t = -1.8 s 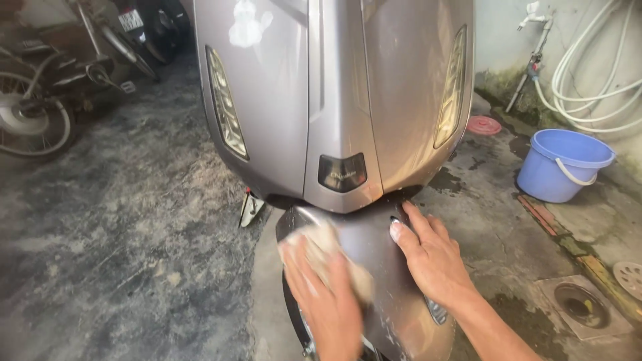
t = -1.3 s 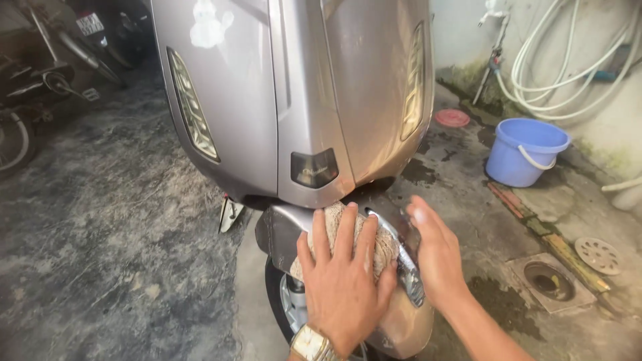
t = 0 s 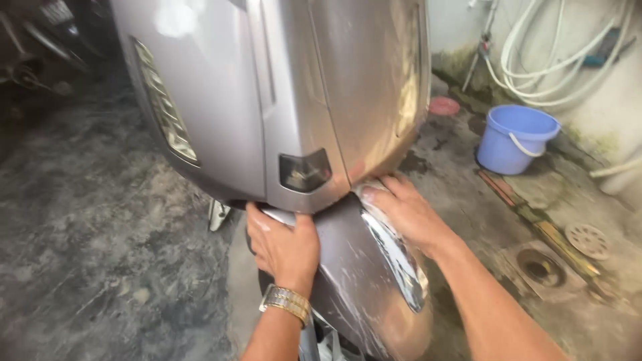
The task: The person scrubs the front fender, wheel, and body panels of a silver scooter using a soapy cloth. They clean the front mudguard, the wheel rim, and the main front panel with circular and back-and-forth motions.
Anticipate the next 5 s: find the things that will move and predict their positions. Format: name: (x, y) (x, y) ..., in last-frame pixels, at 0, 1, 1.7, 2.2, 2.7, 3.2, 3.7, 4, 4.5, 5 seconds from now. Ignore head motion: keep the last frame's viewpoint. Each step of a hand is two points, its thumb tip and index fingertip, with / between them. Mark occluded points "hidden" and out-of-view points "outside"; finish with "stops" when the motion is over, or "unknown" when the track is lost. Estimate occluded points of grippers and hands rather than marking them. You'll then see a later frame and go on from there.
beige soapy cloth: (375, 193) (429, 284) (367, 231) (402, 274) (420, 285) (386, 246) (403, 275) (391, 266) (412, 232) (381, 237)
left hand: (297, 208)/(247, 195) (298, 203)/(269, 201) (296, 203)/(268, 195) stops
right hand: (362, 189)/(373, 170) (441, 267)/(434, 264) (358, 218)/(365, 194) (402, 259)/(412, 224) (428, 231)/(418, 222) (377, 214)/(378, 198) (386, 276)/(400, 240) (384, 272)/(388, 234) (398, 209)/(392, 202) unknown

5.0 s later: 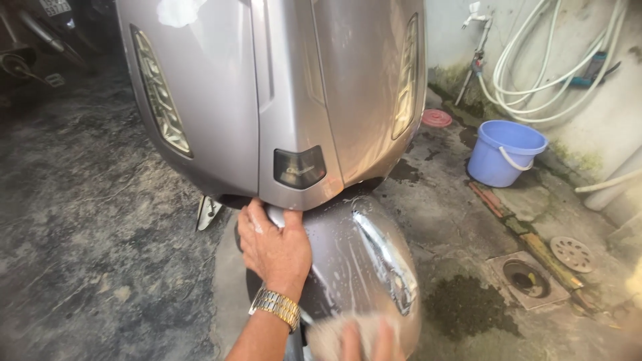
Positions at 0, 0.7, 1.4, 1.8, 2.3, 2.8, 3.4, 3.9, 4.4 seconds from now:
beige soapy cloth: (374, 247) (328, 253) (266, 262) (251, 247) (266, 250) (285, 239) (317, 260) (286, 251) (245, 240)
left hand: (289, 209)/(259, 201) (281, 217)/(258, 201) (269, 240)/(236, 226) (241, 217)/(237, 207) (246, 214)/(250, 214) (293, 230)/(261, 211) (338, 273)/(324, 233) (280, 243)/(245, 223) (225, 212)/(236, 215)

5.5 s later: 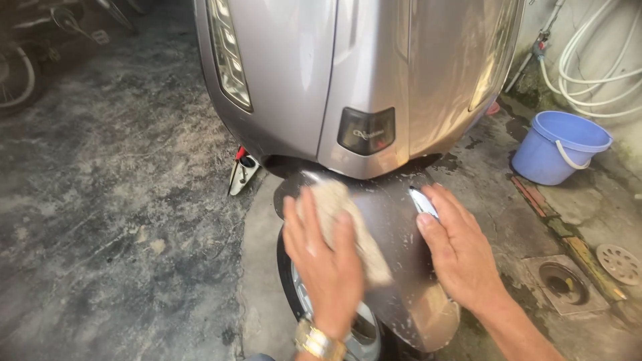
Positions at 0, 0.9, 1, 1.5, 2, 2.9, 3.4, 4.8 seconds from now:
beige soapy cloth: (346, 226) (372, 285) (392, 319) (395, 338) (391, 333) outside (317, 303) (295, 253)
left hand: (348, 227)/(311, 196) (357, 311)/(316, 275) (367, 326)/(323, 292) (384, 342)/(361, 315) (387, 338)/(362, 306) outside/(368, 338) (321, 300)/(301, 277) (304, 267)/(299, 246)
right hand: (427, 218)/(425, 192) (443, 257)/(446, 244) (445, 271)/(441, 259) (450, 296)/(474, 271) (431, 334)/(421, 289) (458, 330)/(460, 299) (364, 322)/(380, 291) (335, 257)/(354, 265)

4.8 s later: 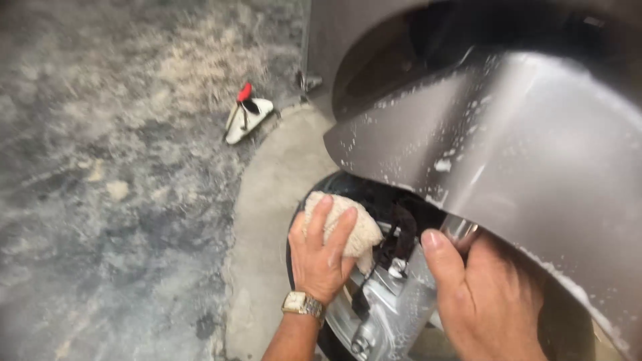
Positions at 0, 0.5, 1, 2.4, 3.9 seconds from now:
beige soapy cloth: (344, 224) (328, 325) (329, 301) (405, 323) (442, 359)
left hand: (356, 246)/(352, 213) (330, 319)/(324, 296) (336, 326)/(316, 302) (419, 315)/(379, 275) (451, 355)/(413, 282)
right hand: (436, 239)/(452, 257) (428, 238)/(449, 255) (424, 236)/(450, 255) (431, 227)/(440, 243) outside/(462, 309)

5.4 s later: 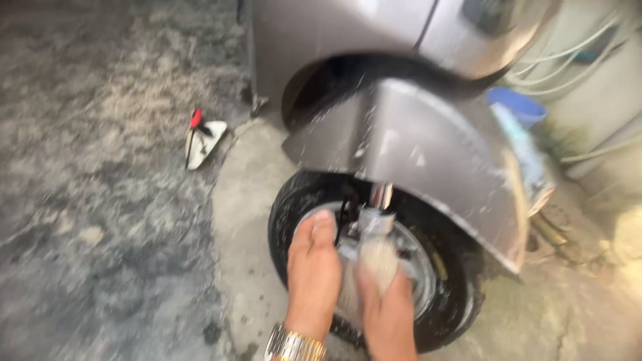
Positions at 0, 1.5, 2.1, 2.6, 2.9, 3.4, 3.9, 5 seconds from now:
beige soapy cloth: (371, 273) outside outside outside outside outside outside outside
right hand: (368, 271)/(388, 252) outside outside outside outside outside outside outside

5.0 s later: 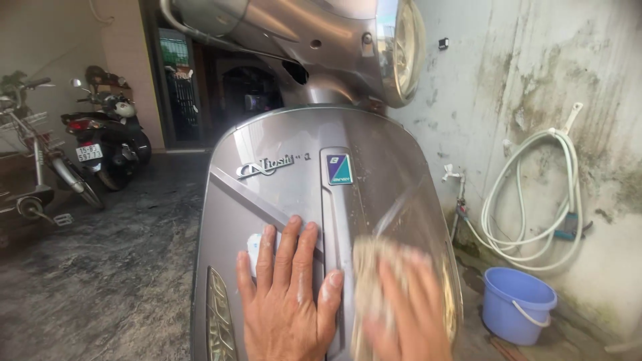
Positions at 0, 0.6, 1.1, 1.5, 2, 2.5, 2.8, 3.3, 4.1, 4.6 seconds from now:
beige soapy cloth: (379, 286) (341, 179) (340, 268) (293, 302) (241, 261) (267, 257) (217, 174) (258, 126) (242, 246) outside
left hand: (335, 277)/(311, 230) (314, 283)/(278, 233) (359, 333)/(321, 257) (325, 326)/(274, 295) (267, 275)/(215, 242) (274, 266)/(232, 233) (229, 184)/(204, 166) (270, 135)/(246, 121) (263, 275)/(232, 235) outside
right hand: (372, 288)/(384, 241) (341, 192)/(347, 151) (328, 320)/(306, 214) (319, 205)/(343, 148) (329, 206)/(337, 163) (330, 207)/(340, 164) stops

